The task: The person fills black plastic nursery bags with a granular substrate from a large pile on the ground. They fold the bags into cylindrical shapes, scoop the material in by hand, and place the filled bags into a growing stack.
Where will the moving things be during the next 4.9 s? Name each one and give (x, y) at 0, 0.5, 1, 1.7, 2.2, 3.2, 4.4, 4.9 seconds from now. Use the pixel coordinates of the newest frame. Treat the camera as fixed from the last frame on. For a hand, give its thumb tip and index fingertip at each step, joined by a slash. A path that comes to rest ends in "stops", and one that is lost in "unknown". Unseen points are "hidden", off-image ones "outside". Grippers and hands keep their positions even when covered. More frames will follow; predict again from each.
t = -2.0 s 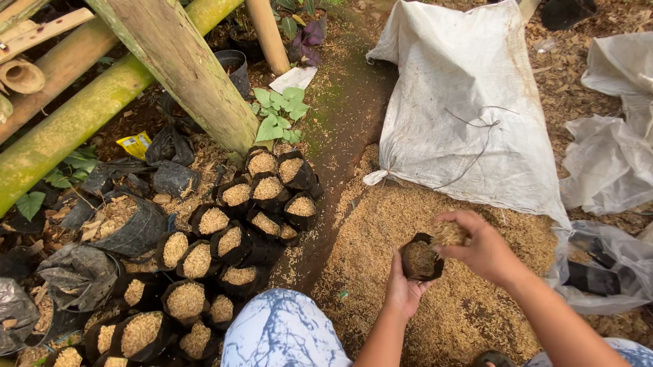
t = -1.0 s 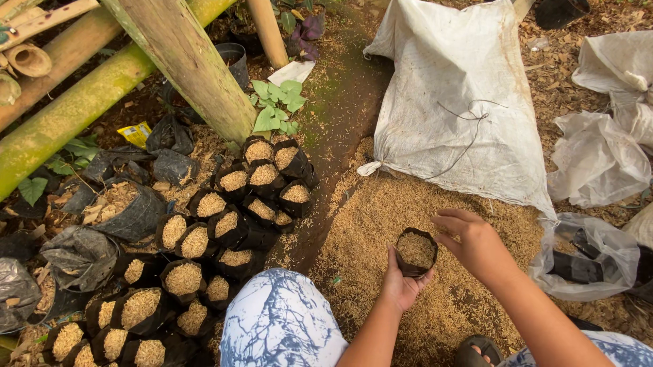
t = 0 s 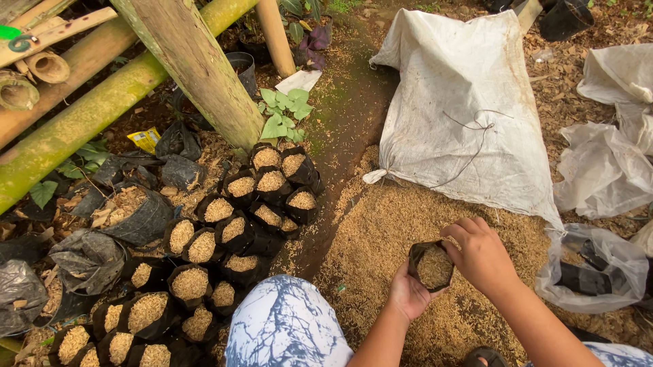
black nursery bag filled with husks: (432, 266) (427, 260) (436, 268) (425, 260) (429, 266) (453, 255) (443, 249) (442, 251)
left hand: (409, 253)/(432, 248) (405, 253)/(428, 244) (402, 254)/(430, 255) (398, 244)/(427, 243) (402, 247)/(426, 243) (438, 262)/(448, 253) (401, 236)/(421, 229) (426, 251)/(430, 241)
right hand: (447, 245)/(446, 236) (443, 254)/(460, 250) (456, 252)/(462, 247) (444, 252)/(444, 242) (448, 253)/(446, 241) (477, 240)/(464, 225) (466, 241)/(455, 233) (456, 236)/(447, 229)

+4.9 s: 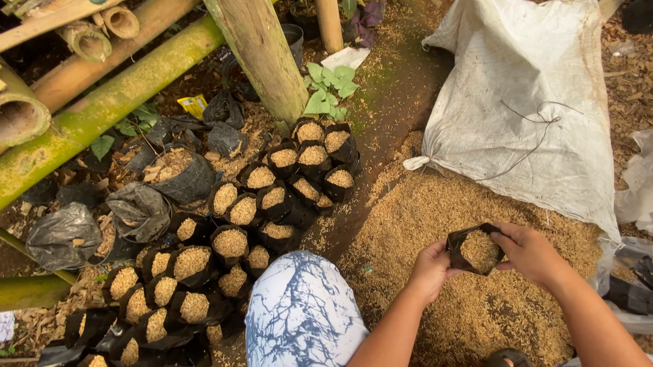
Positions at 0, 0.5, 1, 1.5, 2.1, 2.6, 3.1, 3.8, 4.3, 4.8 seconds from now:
black nursery bag filled with husks: (475, 250) (491, 253) (482, 267) (461, 244) (456, 241) (453, 264) (437, 256) (425, 248) (441, 251) (437, 247)
left hand: (458, 247)/(465, 238) (459, 257)/(469, 248) (449, 231)/(480, 245) (435, 228)/(460, 230) (425, 225)/(460, 222) (435, 235)/(467, 233) (408, 234)/(434, 237) (394, 223)/(420, 229) (413, 223)/(443, 230) (408, 222)/(437, 231)
right hand: (493, 236)/(484, 228) (511, 239)/(496, 233) (495, 244)/(485, 224) (472, 260)/(474, 242) (479, 247)/(478, 233) (460, 281)/(450, 254) (445, 278)/(451, 250) (451, 233)/(450, 228) (461, 255)/(449, 247) (469, 236)/(465, 229)

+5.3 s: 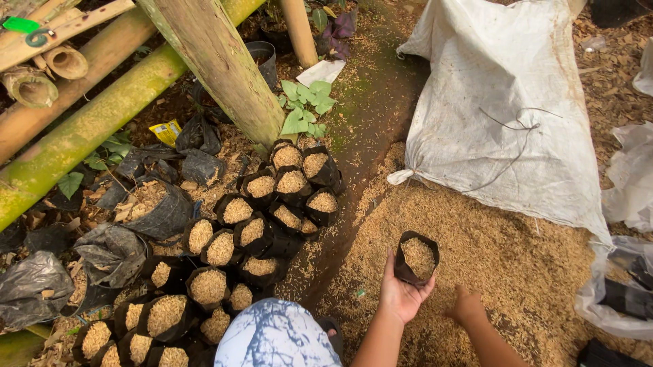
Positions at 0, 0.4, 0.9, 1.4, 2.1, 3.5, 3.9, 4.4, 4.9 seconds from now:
black nursery bag filled with husks: (416, 258) (410, 255) (426, 260) (420, 256) (336, 223) (131, 313) (138, 311) (128, 321) (115, 332)
left hand: (388, 241)/(421, 248) (382, 240)/(414, 249) (396, 239)/(430, 240) (392, 236)/(423, 240) (305, 218)/(330, 206) (130, 299)/(141, 283) (135, 291)/(142, 286) (140, 275)/(118, 269) (434, 246)/(436, 217)
right hand: (433, 312)/(454, 275) (435, 268)/(437, 272) (447, 250)/(437, 237) (439, 245)/(433, 237) (362, 203)/(365, 192) (165, 284)/(179, 278) (172, 286)/(183, 277) (174, 272)/(175, 263) (354, 219)/(339, 215)

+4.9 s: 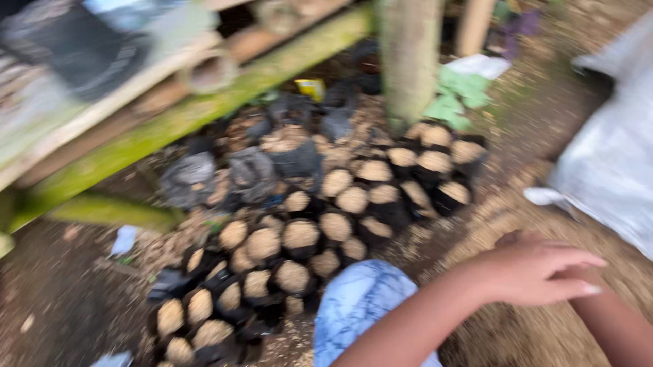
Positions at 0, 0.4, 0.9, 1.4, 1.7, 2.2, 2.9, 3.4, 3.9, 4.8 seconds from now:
bundle of flat black nursery bags: outside outside outside outside outside outside (618, 302) (568, 267) (511, 248) (512, 244)
left hand: (594, 295)/(604, 265) (592, 349)/(601, 325) outside outside outside/(580, 351) (578, 351)/(576, 333) (593, 305)/(587, 282) (554, 249)/(555, 252) (497, 237)/(491, 238) (502, 231)/(505, 229)
right hand: (491, 231)/(470, 221) outside outside outside outside outside (611, 272)/(580, 259) (556, 267)/(552, 261) (505, 256)/(500, 245) (512, 247)/(501, 244)

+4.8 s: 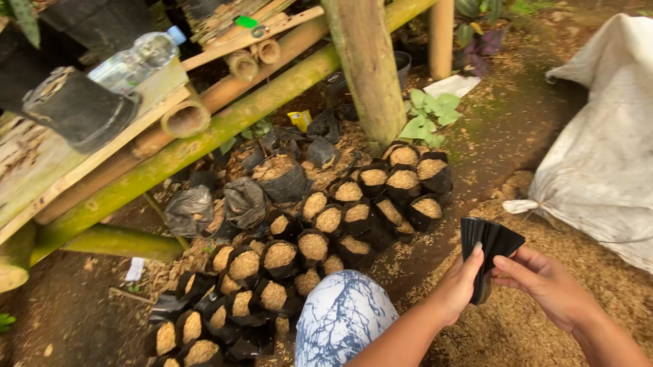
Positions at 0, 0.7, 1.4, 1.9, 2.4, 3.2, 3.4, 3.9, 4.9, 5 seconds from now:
bundle of flat black nursery bags: (486, 255) (562, 284) (551, 279) (528, 272) (523, 262) (519, 265) (528, 268) (522, 260) (527, 267) (536, 270)
flat black nursery bag: hidden hidden hidden (560, 273) (637, 270) (489, 322) stops
flat black nursery bag: hidden hidden hidden hidden hidden hidden hidden hidden (561, 279) (575, 282)
left hand: (480, 244)/(489, 241) (563, 268)/(577, 275) (551, 265)/(564, 269) (534, 259)/(543, 261) (528, 247)/(534, 242) (532, 256)/(536, 241) (539, 259)/(542, 240) (532, 249)/(536, 237) (541, 260)/(540, 228) (548, 261)/(547, 233)
right hand: (499, 259)/(490, 256) (585, 291)/(584, 296) (582, 286)/(578, 290) (572, 275)/(559, 272) (648, 265)/(642, 270) (538, 279)/(541, 270) (546, 280)/(548, 274) (596, 273)/(586, 276) (557, 279)/(554, 282) (566, 277)/(561, 282)

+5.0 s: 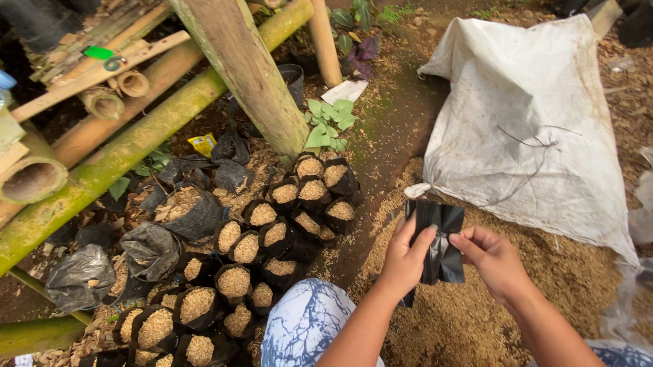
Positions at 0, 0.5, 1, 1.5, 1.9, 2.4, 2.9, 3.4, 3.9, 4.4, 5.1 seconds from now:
bundle of flat black nursery bags: (425, 242) (407, 236) (411, 241) (429, 245) (437, 247) (419, 240) (406, 244) (403, 239) (425, 240) (396, 227) (385, 228)
flat black nursery bag: (452, 244) (404, 295) stops
flat black nursery bag: hidden hidden hidden hidden hidden (448, 238) (470, 221) hidden hidden hidden hidden
flat black nursery bag: hidden hidden hidden hidden hidden hidden hidden hidden hidden (474, 225) (419, 255)
left hand: (432, 231)/(429, 208) (409, 224)/(415, 213) (418, 232)/(419, 215) (434, 234)/(434, 217) (444, 238)/(444, 217) (420, 226)/(424, 210) (415, 233)/(416, 217) (408, 227)/(406, 210) (424, 228)/(423, 210) (396, 216)/(392, 195) (381, 213)/(383, 197)
right hand: (453, 239)/(451, 243) (429, 260)/(427, 256) (421, 261)/(426, 248) (448, 262)/(446, 250) (455, 257)/(454, 252) (460, 242)/(457, 248) (486, 224)/(485, 229) (433, 240)/(429, 246) (444, 250)/(445, 251) (481, 239)/(480, 248) (426, 259)/(428, 268)

